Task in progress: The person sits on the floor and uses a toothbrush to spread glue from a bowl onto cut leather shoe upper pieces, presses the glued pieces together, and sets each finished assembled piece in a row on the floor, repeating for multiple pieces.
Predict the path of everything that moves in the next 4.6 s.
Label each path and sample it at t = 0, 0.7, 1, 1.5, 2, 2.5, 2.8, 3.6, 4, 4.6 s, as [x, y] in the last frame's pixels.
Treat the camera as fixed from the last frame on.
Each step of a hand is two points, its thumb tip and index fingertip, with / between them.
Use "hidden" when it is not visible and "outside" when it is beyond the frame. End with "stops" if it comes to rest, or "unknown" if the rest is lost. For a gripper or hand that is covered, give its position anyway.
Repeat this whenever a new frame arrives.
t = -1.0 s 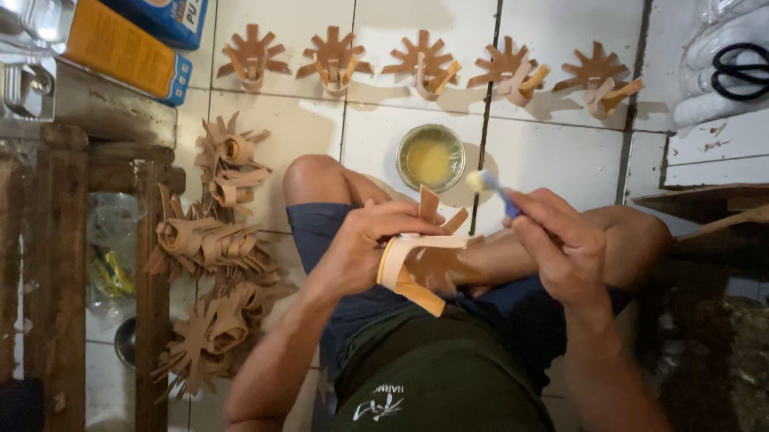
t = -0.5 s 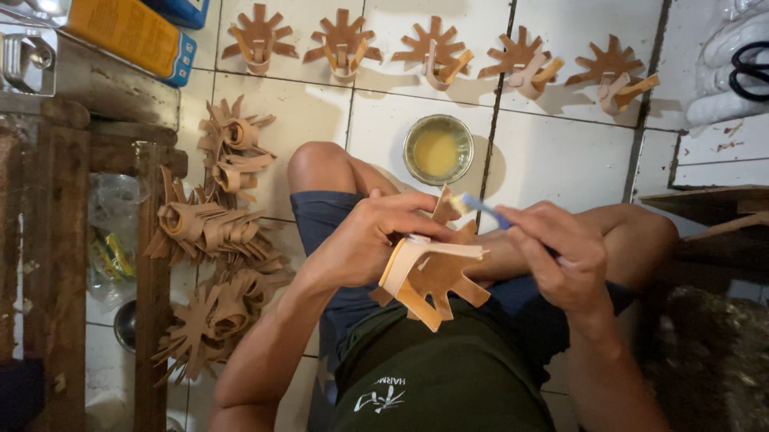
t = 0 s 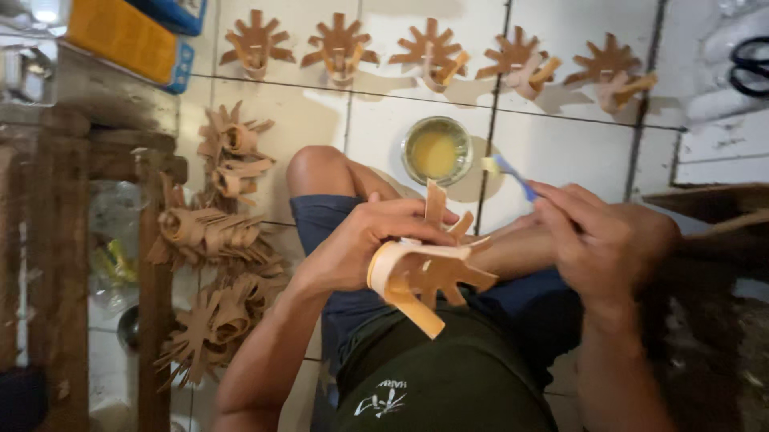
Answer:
tan star-shaped leather shoe upper: [428, 262] [428, 256] [429, 256] [428, 247] [423, 243] [421, 230] [365, 223] [409, 207] [411, 218] [400, 215]
blue toothbrush: [518, 180] [507, 215] [507, 219] [507, 220] [540, 184] [501, 179] [437, 151] [555, 175] [503, 181] [565, 156]
left hand: [428, 275]/[452, 242] [429, 285]/[448, 235] [433, 284]/[449, 235] [419, 244]/[442, 235] [423, 242]/[440, 232] [386, 224]/[402, 217] [375, 234]/[373, 202] [428, 215]/[426, 199] [434, 229]/[438, 189] [421, 221]/[427, 184]
right hand: [539, 202]/[533, 182] [532, 236]/[524, 218] [526, 229]/[517, 210] [537, 236]/[529, 216] [533, 211]/[525, 191] [470, 200]/[474, 201] [448, 161]/[444, 153] [574, 195]/[570, 181] [521, 198]/[514, 181] [579, 184]/[574, 167]

